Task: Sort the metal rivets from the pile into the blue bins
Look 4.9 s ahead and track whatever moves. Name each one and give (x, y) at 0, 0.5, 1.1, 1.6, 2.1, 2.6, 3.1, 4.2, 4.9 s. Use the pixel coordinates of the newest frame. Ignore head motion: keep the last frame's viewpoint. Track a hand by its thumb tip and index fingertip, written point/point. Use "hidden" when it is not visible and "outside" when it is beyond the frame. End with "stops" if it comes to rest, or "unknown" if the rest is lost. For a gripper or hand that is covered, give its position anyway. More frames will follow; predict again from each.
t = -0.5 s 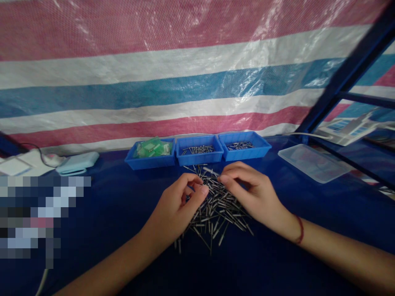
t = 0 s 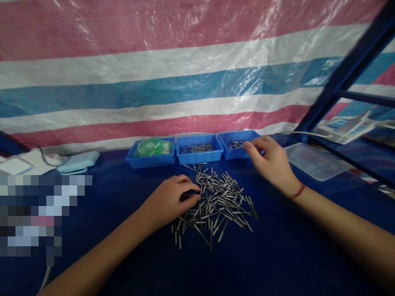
metal rivet: hidden (206, 185) (212, 188) (209, 187) (227, 150) hidden hidden hidden hidden
metal rivet: hidden hidden hidden hidden hidden (190, 192) (208, 191) (209, 191) (214, 185)
left hand: (199, 195)/(202, 192) (201, 187)/(205, 188) (212, 193)/(213, 191) (207, 191)/(207, 188) (199, 178)/(197, 174) (193, 196)/(193, 193) (203, 192)/(205, 191) (207, 191)/(208, 191) (204, 189)/(208, 185)
right hand: (246, 144)/(245, 152) (221, 181)/(216, 181) (217, 191)/(212, 189) (214, 192)/(212, 191) (237, 156)/(235, 162) (244, 149)/(241, 147) (213, 196)/(207, 190) (212, 197)/(208, 199) (222, 185)/(221, 188)

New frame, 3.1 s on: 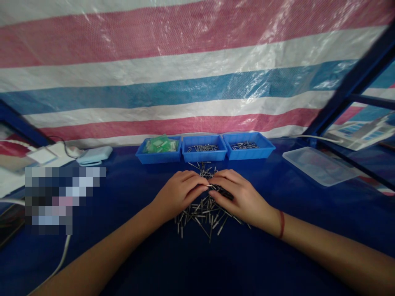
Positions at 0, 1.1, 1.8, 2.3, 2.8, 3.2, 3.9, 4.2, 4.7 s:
metal rivet: (209, 187) (211, 187) (216, 182) hidden hidden hidden hidden hidden hidden
metal rivet: hidden hidden hidden (186, 189) (189, 190) (210, 186) (213, 186) (209, 185) (215, 170)
left hand: (205, 187)/(207, 187) (208, 186)/(210, 187) (206, 185)/(210, 181) (180, 176)/(183, 177) (187, 187)/(186, 189) (209, 188)/(208, 192) (213, 191)/(212, 192) (210, 189)/(207, 189) (205, 184)/(200, 182)
right hand: (214, 192)/(209, 186) (213, 192)/(209, 194) (223, 182)/(221, 184) (246, 148)/(245, 142) (231, 167)/(227, 161) (217, 188)/(212, 181) (218, 187)/(214, 185) (218, 187)/(215, 187) (224, 173)/(221, 178)

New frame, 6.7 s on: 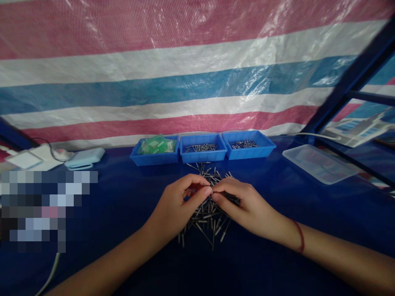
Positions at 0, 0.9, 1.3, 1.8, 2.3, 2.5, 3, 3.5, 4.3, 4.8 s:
metal rivet: hidden hidden hidden hidden hidden hidden (200, 213) (210, 198) (213, 195) (212, 191)
pile of metal rivets: (211, 212) (211, 212) (211, 212) (220, 202) (221, 204) (220, 210) stops
left hand: (209, 189)/(211, 189) (210, 191)/(213, 193) (200, 195)/(201, 190) (197, 210)/(199, 202) (201, 206)/(199, 182) (200, 218)/(184, 213) (196, 209)/(197, 215) (203, 198)/(205, 200) (210, 192)/(213, 193) (208, 190)/(212, 189)
right hand: (215, 197)/(211, 201) (222, 195)/(221, 195) (246, 145)/(248, 139) (220, 183)/(217, 167) (218, 191)/(210, 182) (221, 185)/(214, 178) (223, 180)/(216, 176) (218, 198)/(212, 193) (216, 201)/(212, 205) (217, 197)/(213, 194)

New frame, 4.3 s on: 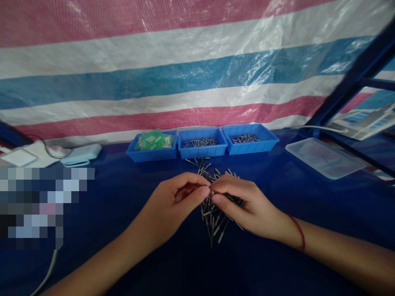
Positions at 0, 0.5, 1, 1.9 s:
metal rivet: (211, 192) (210, 188) (215, 182) hidden
left hand: (208, 190)/(211, 191) (206, 188)/(210, 187) (203, 185)/(206, 184) (190, 182)/(191, 183)
right hand: (214, 199)/(211, 203) (215, 194)/(211, 192) (220, 188)/(219, 186) (239, 151)/(238, 148)

